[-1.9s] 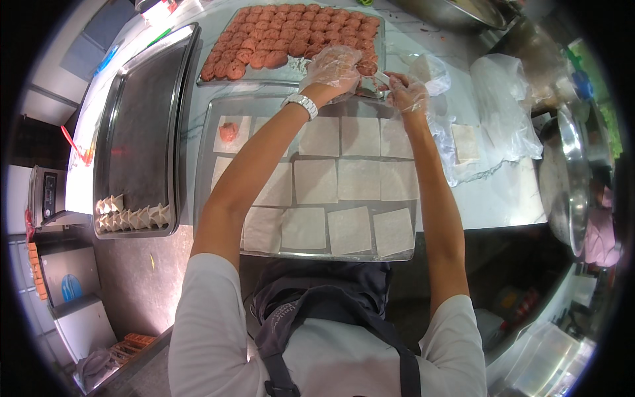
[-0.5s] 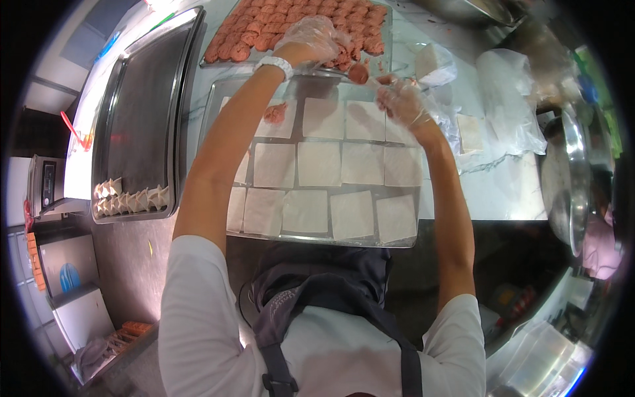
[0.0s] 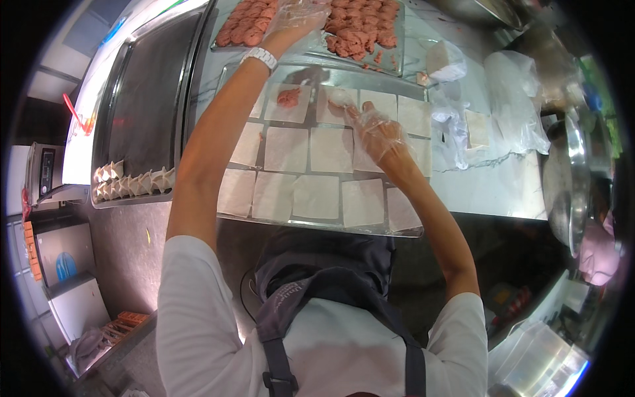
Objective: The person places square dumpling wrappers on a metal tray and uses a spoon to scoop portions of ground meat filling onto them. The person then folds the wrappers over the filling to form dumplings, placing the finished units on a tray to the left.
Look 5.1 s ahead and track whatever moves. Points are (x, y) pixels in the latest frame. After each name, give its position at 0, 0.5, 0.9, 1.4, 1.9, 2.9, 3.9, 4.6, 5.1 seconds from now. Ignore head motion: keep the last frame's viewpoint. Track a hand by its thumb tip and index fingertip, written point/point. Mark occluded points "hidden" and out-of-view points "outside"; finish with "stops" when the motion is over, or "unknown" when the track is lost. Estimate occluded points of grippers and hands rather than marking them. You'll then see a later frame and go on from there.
small white spoon: (346, 105) (349, 105) (349, 107) (349, 108) (347, 106) (353, 99) (367, 92) (377, 46) (379, 57)
left hand: (319, 9)/(322, 2) (325, 14)/(329, 5) (323, 16)/(327, 9) (326, 19)/(329, 13) (311, 93)/(325, 74) (323, 132)/(345, 93) (322, 105)/(332, 76) (342, 47)/(353, 25) (346, 53)/(360, 32)
right hand: (360, 121)/(353, 106) (360, 125)/(355, 110) (355, 126)/(359, 115) (357, 127)/(356, 115) (359, 121)/(359, 111) (356, 115)/(359, 101) (377, 99)/(377, 92) (385, 58)/(385, 50) (388, 69)/(384, 57)

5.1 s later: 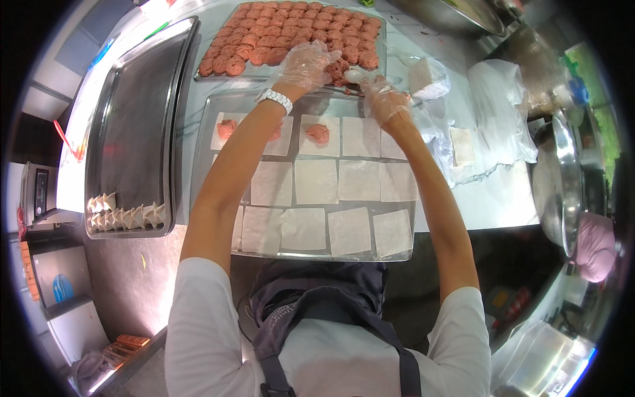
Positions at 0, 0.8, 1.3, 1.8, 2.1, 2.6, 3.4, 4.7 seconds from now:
small white spoon: (359, 78) (356, 82) (367, 82) (375, 76) (374, 74) (377, 74) (373, 78) (381, 80)
portion of ground meat: hidden (341, 76) (355, 69) hidden hidden hidden hidden (372, 70)
left hand: (326, 77)/(339, 54) (339, 73)/(352, 42) (353, 55)/(357, 37) (365, 76)/(350, 51) (368, 76)/(358, 47) (369, 87)/(372, 60) (366, 86)/(377, 61) (335, 59)/(346, 51)
right hand: (369, 90)/(364, 78) (361, 85)/(359, 79) (375, 80)/(371, 84) (381, 75)/(374, 77) (377, 76)/(370, 77) (375, 74)/(367, 73) (376, 77)/(372, 80) (391, 83)/(383, 83)

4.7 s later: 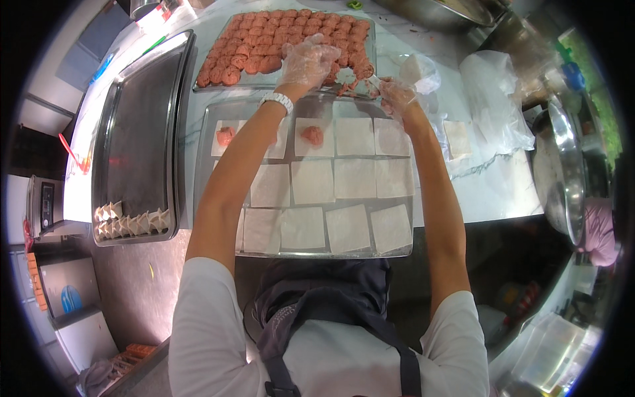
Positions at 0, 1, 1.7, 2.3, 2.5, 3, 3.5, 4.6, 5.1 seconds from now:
small white spoon: (373, 80) (383, 86) (362, 79) (376, 84) (380, 123) (371, 129) (369, 134) (400, 111) (344, 73)
portion of ground meat: (364, 71) (372, 82) (351, 75) (366, 75) (368, 118) (357, 124) (356, 137) stops
left hand: (329, 63)/(338, 54) (334, 82)/(345, 63) (339, 65)/(338, 53) (324, 57)/(333, 50) (328, 66)/(336, 59) (305, 103)/(310, 96) (330, 139)/(336, 127) (329, 106)/(329, 74) (313, 77)/(320, 53)
right hand: (383, 82)/(376, 83) (384, 90)/(384, 90) (365, 81)/(364, 79) (385, 87)/(378, 89) (389, 130)/(387, 122) (386, 152)/(372, 131) (387, 156)/(372, 134) (403, 120)/(397, 117) (358, 87)/(351, 74)

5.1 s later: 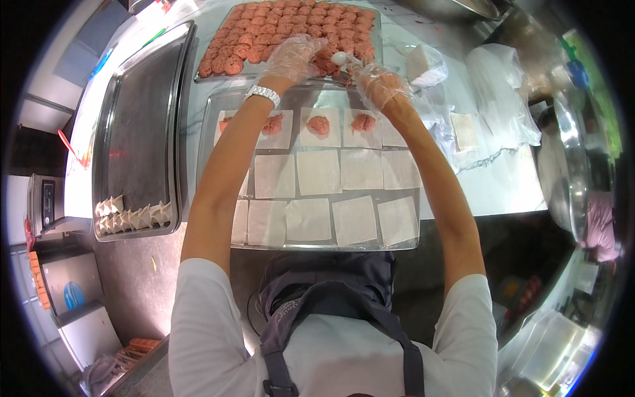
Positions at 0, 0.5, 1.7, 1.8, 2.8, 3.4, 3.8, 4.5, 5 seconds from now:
small white spoon: (348, 63) (349, 71) (368, 72) (366, 70) (368, 68) (368, 68) (369, 65) stops
portion of ground meat: hidden hidden (359, 63) (357, 61) (357, 58) (358, 57) (358, 57) (361, 54) (360, 50)
left hand: (317, 66)/(324, 42) (320, 69)/(330, 47) (348, 61)/(350, 33) (346, 56)/(347, 31) (349, 70)/(358, 51) (356, 72)/(364, 50) (347, 75)/(346, 55) (357, 75)/(353, 49) (345, 80)/(346, 57)
right hand: (362, 76)/(356, 63) (370, 84)/(353, 67) (371, 71)/(369, 72) (371, 69)/(368, 72) (373, 70)/(371, 75) (373, 71)/(366, 70) (378, 70)/(373, 71) stops

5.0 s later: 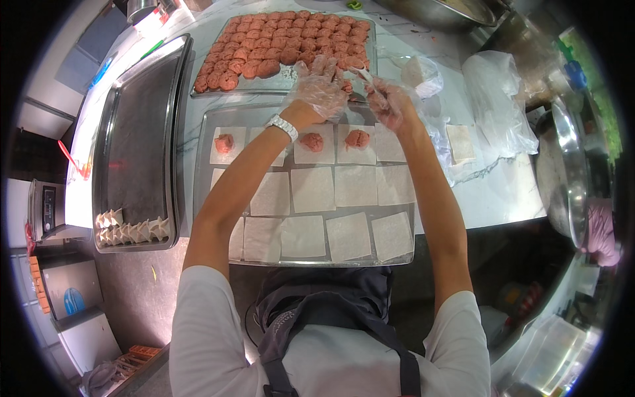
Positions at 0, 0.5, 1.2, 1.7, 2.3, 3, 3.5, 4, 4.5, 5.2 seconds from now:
small white spoon: (365, 76) (371, 78) (412, 141) (406, 143) (410, 136) (393, 100) (342, 71) (355, 74) (367, 75) (362, 79)
portion of ground meat: (354, 64) (362, 69) (403, 135) (397, 144) (393, 138) stops
left hand: (340, 95)/(340, 70) (326, 72)/(328, 67) (338, 72)/(339, 64) (356, 101)/(358, 97) (356, 99)/(356, 96) (300, 78)/(306, 70) (321, 84)/(327, 66) (322, 84)/(323, 65) (338, 91)/(338, 74) (349, 75)/(349, 58)
right hand: (375, 79)/(372, 84) (379, 80)/(373, 76) (425, 160)/(419, 141) (419, 168)/(407, 144) (420, 158)/(418, 142) (404, 112)/(399, 103) (352, 86)/(349, 72) (367, 87)/(361, 75) (375, 90)/(373, 80) (370, 80)/(367, 84)

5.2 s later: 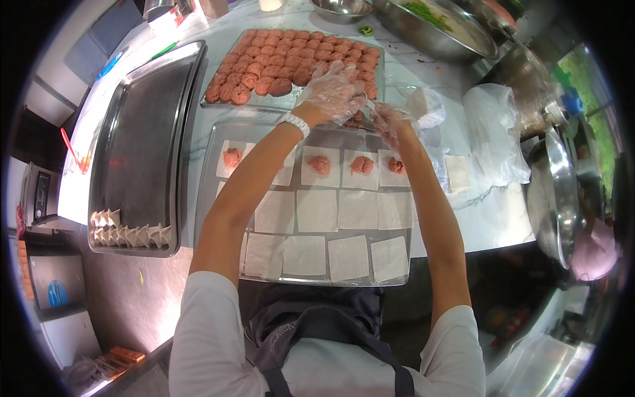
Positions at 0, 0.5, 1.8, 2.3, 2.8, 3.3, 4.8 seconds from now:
left hand: (357, 101)/(358, 84) (359, 110)/(363, 81) (346, 81)/(352, 85) (355, 105)/(357, 79) (357, 92)/(354, 62) (356, 109)/(360, 83) (335, 103)/(336, 89)

